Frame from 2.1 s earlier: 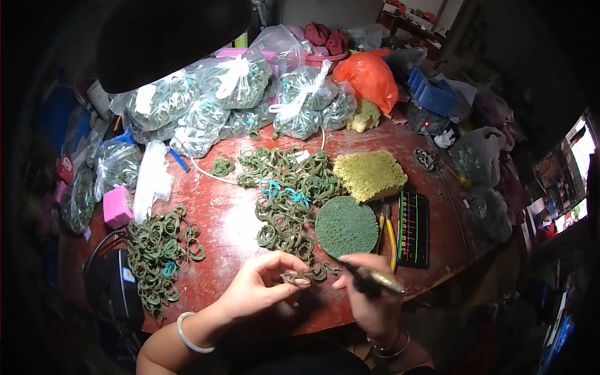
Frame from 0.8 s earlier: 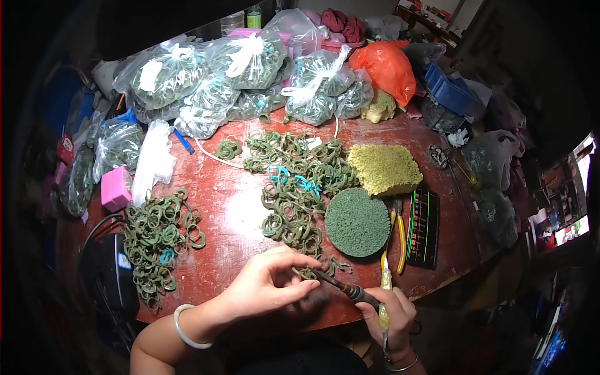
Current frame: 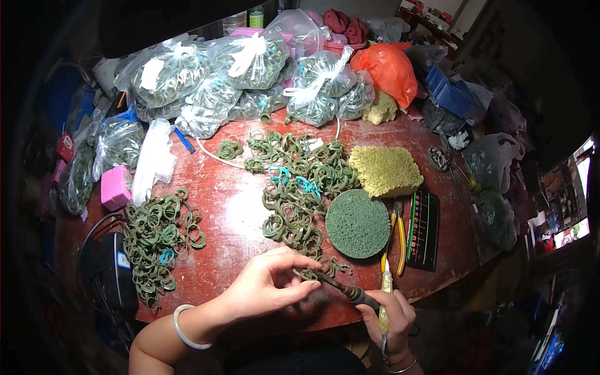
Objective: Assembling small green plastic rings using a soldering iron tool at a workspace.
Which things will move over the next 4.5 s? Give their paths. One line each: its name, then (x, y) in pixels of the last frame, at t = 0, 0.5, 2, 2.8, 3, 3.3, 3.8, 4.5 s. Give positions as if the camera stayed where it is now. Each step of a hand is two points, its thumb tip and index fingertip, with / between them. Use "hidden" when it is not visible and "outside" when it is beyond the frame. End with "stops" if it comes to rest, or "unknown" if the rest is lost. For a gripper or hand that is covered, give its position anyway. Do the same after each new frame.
soldering iron: (356, 295) (357, 296) (408, 244) (312, 251) (339, 248) (340, 251) (402, 286) (379, 288)
yellow-handled carving tool: (384, 307) (384, 308) (424, 261) (346, 269) (366, 273) (363, 277) (377, 279) (375, 280)
left hand: (314, 289)/(319, 268) (314, 288)/(319, 268) (300, 278)/(310, 248) (297, 270)/(302, 268) (312, 284)/(312, 260) (316, 293)/(320, 260) (300, 283)/(321, 263) (311, 290)/(320, 260)
right hand: (358, 305)/(371, 295) (358, 305)/(371, 295) (405, 250)/(418, 239) (323, 273)/(332, 252) (329, 272)/(341, 256) (331, 272)/(346, 252) (362, 282)/(362, 266) (347, 284)/(354, 271)

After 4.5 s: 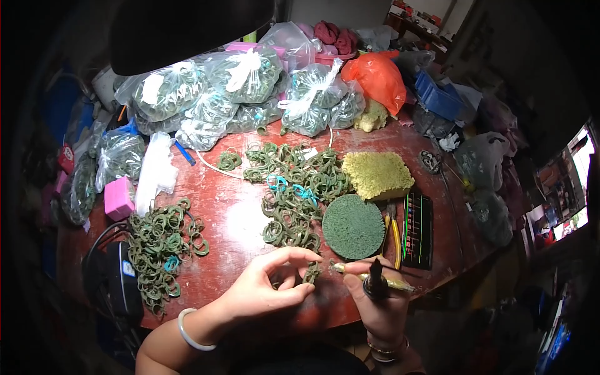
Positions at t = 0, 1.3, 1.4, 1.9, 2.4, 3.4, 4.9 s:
soldering iron: (376, 285) (374, 290) (365, 293) (368, 292) (372, 289) (362, 280) (347, 262)
yellow-handled carving tool: (371, 277) (367, 283) (362, 286) (364, 284) (358, 286) (352, 283) (375, 277)
small green plastic ring: (310, 273) (308, 275) (307, 276) (308, 277) (304, 276) (303, 273) (316, 285)
left hand: (312, 290)/(319, 262) (312, 289)/(314, 266) (311, 288)/(314, 267) (310, 288)/(315, 267) (306, 285)/(312, 267) (305, 282)/(310, 263) (309, 282)/(314, 274)
right hand: (345, 283)/(351, 270) (339, 290)/(350, 280) (336, 290)/(344, 280) (339, 288)/(347, 277) (338, 291)/(339, 282) (332, 291)/(328, 287) (338, 278)/(352, 256)

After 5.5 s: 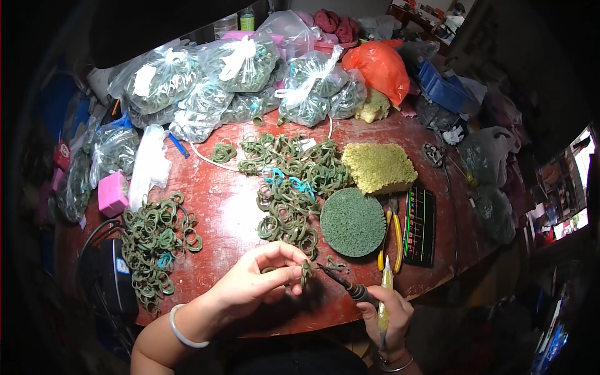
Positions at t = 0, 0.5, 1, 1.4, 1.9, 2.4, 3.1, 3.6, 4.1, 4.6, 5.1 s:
soldering iron: (358, 292) (354, 293) (356, 291) (399, 223) (361, 287) (384, 281) (362, 292) (356, 296) stops
yellow-handled carving tool: (384, 305) (381, 305) (383, 305) (418, 251) (384, 304) (401, 285) (389, 304) stops
left hand: (299, 272)/(303, 265) (298, 271)/(303, 261) (298, 271)/(304, 261) (297, 268)/(305, 257) (301, 272)/(307, 253) (302, 281)/(311, 261) (302, 287)/(312, 269) (298, 286)/(306, 271) stops
right hand: (356, 303)/(370, 292) (353, 303)/(368, 293) (354, 301)/(367, 289) (405, 242)/(412, 230) (360, 298)/(372, 285) (373, 288)/(388, 268) (362, 301)/(376, 290) (358, 304)/(371, 293) stops

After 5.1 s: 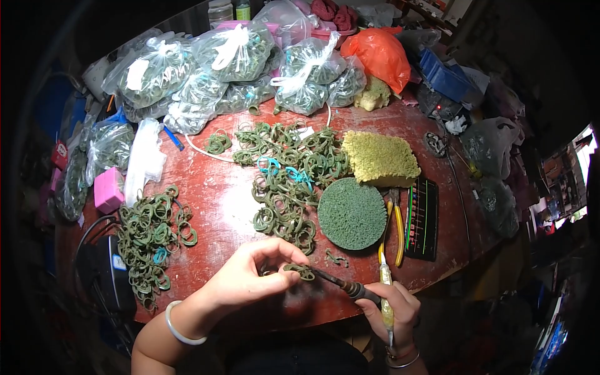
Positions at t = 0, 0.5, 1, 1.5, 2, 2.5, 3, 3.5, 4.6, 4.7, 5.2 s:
soldering iron: (355, 291) (355, 290) (363, 290) (360, 290) (386, 267) (383, 271) (353, 284) (353, 282) (352, 285) (352, 285) (357, 271)
yellow-handled carving tool: (387, 301) (387, 301) (392, 302) (389, 303) (410, 284) (405, 290) (383, 302) (381, 301) (384, 298) (384, 298) (388, 287)
small green plastic ring: (301, 273) (301, 272) (301, 269) (301, 271) (304, 266) (295, 253) (302, 250) (302, 251) (301, 268) stops
left hand: (295, 280)/(302, 265) (297, 279)/(304, 264) (296, 277)/(304, 263) (294, 276)/(303, 262) (297, 272)/(302, 258) (290, 256)/(289, 246) (288, 250)/(287, 250) (288, 251)/(288, 251) (304, 281)/(303, 259) (303, 281)/(303, 260) (296, 273)/(300, 257)
right hand: (357, 300)/(370, 288) (357, 300)/(371, 288) (363, 299)/(376, 288) (359, 300)/(373, 288) (387, 276)/(401, 267) (381, 280)/(397, 270) (355, 296)/(369, 285) (354, 294)/(368, 285) (356, 295)/(367, 286) (356, 296)/(367, 287) (357, 283)/(371, 273)

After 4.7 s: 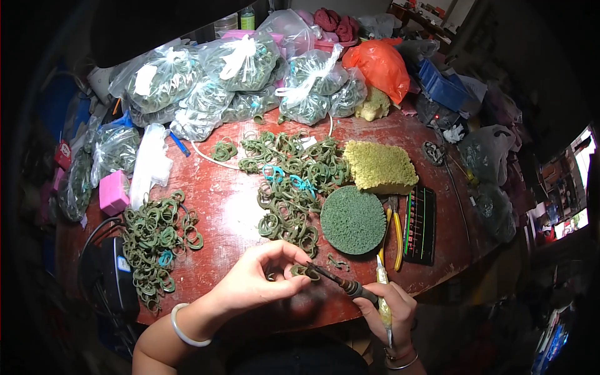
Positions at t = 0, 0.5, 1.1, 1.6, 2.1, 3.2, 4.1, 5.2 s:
soldering iron: (352, 289) (358, 275) (290, 225) (307, 244) (395, 272) (374, 258) (389, 241) (393, 277)
yellow-handled carving tool: (383, 301) (387, 290) (329, 247) (351, 261) (378, 270) (373, 260) (359, 261) (361, 273)
small green plastic ring: (305, 272) (302, 270) (304, 267) (306, 273) (307, 263) (308, 267) (310, 277) (300, 283)
left hand: (306, 284)/(305, 264) (299, 277)/(303, 261) (308, 280)/(293, 286) (303, 279)/(314, 262) (301, 268)/(311, 256) (303, 278)/(312, 261) (298, 278)/(323, 259) (285, 274)/(322, 265)
right hand: (357, 299)/(368, 290) (358, 286)/(372, 277) (317, 253)/(319, 231) (319, 268)/(334, 239) (357, 274)/(359, 254) (348, 265)/(348, 253) (352, 268)/(348, 254) (342, 280)/(354, 262)

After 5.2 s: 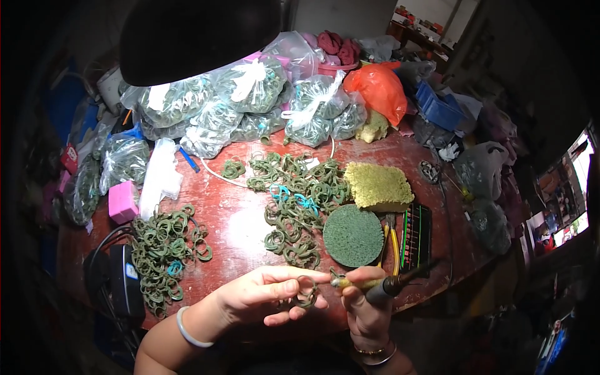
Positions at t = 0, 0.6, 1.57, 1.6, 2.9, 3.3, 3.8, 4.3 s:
soldering iron: (390, 286) (397, 267) (360, 290) (362, 289) (374, 297) (403, 227) (364, 297) (357, 300)
yellow-handled carving tool: (361, 283) (369, 269) (362, 284) (364, 283) (375, 290) (421, 252) (389, 304) (384, 304)
small green plastic ring: (306, 292) (310, 277) (308, 276) (309, 275) (311, 272) (312, 277) (309, 286) (308, 286)
left hand: (293, 282)/(325, 276) (303, 281)/(319, 262) (306, 291)/(312, 271) (306, 291)/(313, 270) (313, 290)/(314, 262) (310, 292)/(315, 272) (313, 296)/(313, 278) (313, 296)/(312, 277)
right hand: (344, 289)/(354, 274) (353, 275)/(356, 262) (338, 286)/(344, 271) (338, 286)/(343, 271) (347, 285)/(353, 275) (404, 246)/(417, 235) (363, 306)/(375, 298) (359, 308)/(371, 301)

